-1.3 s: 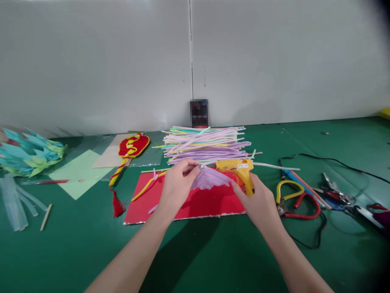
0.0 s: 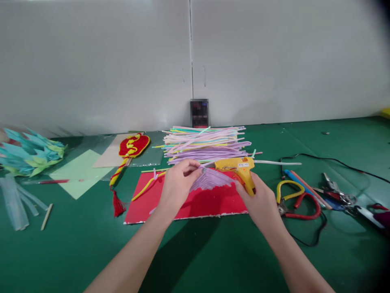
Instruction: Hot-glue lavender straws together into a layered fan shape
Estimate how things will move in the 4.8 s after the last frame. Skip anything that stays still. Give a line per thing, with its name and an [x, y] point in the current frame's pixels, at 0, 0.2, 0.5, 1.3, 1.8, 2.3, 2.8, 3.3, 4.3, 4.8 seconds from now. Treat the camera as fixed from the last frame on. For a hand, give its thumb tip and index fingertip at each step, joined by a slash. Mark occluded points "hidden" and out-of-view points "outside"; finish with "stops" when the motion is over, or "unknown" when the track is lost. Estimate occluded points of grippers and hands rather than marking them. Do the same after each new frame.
lavender straw fan: [207, 179] [207, 179] [207, 179] [205, 178] [200, 174] [197, 172] [200, 175] [198, 173] stops
left hand: [201, 170]/[201, 169] [201, 171]/[201, 169] [201, 170]/[200, 168] [200, 168]/[199, 167] [193, 165]/[193, 163] [191, 163]/[190, 161] [194, 166]/[194, 164] [192, 165]/[192, 163] stops

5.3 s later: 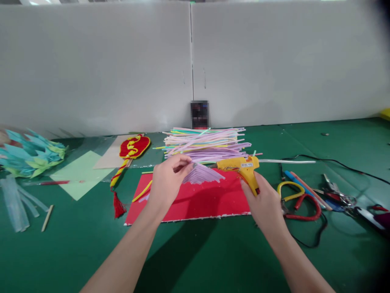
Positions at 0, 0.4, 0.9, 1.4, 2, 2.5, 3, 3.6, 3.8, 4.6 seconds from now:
lavender straw fan: [198, 174] [197, 174] [195, 172] [211, 192] [211, 189] [210, 187] stops
left hand: [192, 165]/[192, 163] [191, 165]/[191, 163] [188, 163]/[187, 162] [207, 180]/[207, 179] [206, 178]/[207, 176] [205, 175]/[205, 174] [205, 175]/[205, 174] [204, 174]/[205, 173] [207, 177]/[206, 173] [203, 177]/[204, 174]
right hand: [244, 181]/[244, 175] [244, 181]/[246, 173] [238, 180]/[249, 176] [237, 182]/[231, 177] [230, 188]/[224, 188] [226, 189]/[221, 189] [226, 188]/[223, 194] stops

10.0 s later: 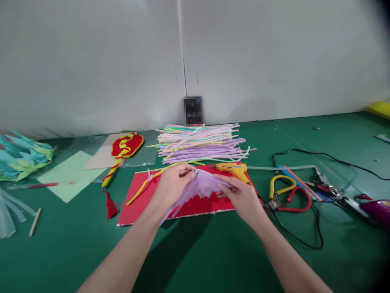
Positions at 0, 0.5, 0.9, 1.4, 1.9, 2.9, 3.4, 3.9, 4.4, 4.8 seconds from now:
left hand: [194, 173]/[197, 172] [196, 170]/[197, 171] [195, 172]/[197, 172] [196, 172]/[197, 172] [197, 172]/[198, 174] [199, 175]/[201, 177] [198, 173]/[200, 175] [197, 173]/[199, 175] [194, 168]/[195, 167] [193, 164]/[196, 169]
right hand: [220, 185]/[214, 177] [219, 184]/[214, 176] [218, 185]/[213, 177] [218, 186]/[213, 177] [218, 187]/[212, 177] [214, 192]/[208, 176] [214, 190]/[209, 176] [215, 190]/[209, 179] [218, 185]/[216, 177] [223, 180]/[221, 181]

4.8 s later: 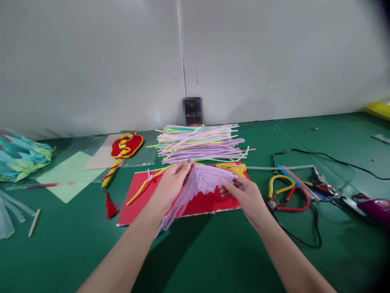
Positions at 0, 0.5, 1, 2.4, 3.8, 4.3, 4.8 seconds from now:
yellow hot glue gun: [236, 169] [236, 169] [236, 169] [236, 158] [210, 169] stops
lavender straw fan: [195, 179] [196, 180] [197, 178] [186, 181] stops
left hand: [193, 164]/[196, 169] [199, 172]/[199, 169] [198, 170]/[199, 168] [217, 180]/[220, 175] [206, 174]/[215, 194] [208, 176]/[217, 193] [211, 176]/[216, 195]
right hand: [222, 180]/[221, 180] [220, 181]/[219, 183] [222, 180]/[220, 180] [241, 173]/[245, 171] [239, 183]/[238, 176] [239, 183]/[234, 178] [239, 181]/[236, 188]

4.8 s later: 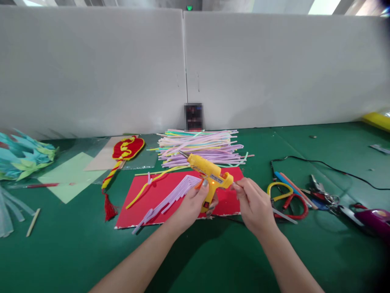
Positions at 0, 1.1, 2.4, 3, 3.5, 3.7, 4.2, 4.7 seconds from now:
yellow hot glue gun: [211, 175] [208, 173] [218, 179] [221, 180] [204, 169] [213, 177] [236, 164] hidden
left hand: [209, 181]/[214, 200] [205, 180]/[214, 197] [216, 186]/[216, 202] [218, 187]/[217, 204] [204, 175]/[211, 179] [218, 184]/[222, 185] [227, 214]/[229, 192] [188, 180]/[185, 172]
right hand: [237, 187]/[233, 193] [235, 186]/[233, 185] [226, 197]/[231, 184] [224, 198]/[230, 188] [227, 190]/[219, 196] [225, 186]/[213, 188] [232, 186]/[237, 176] unknown

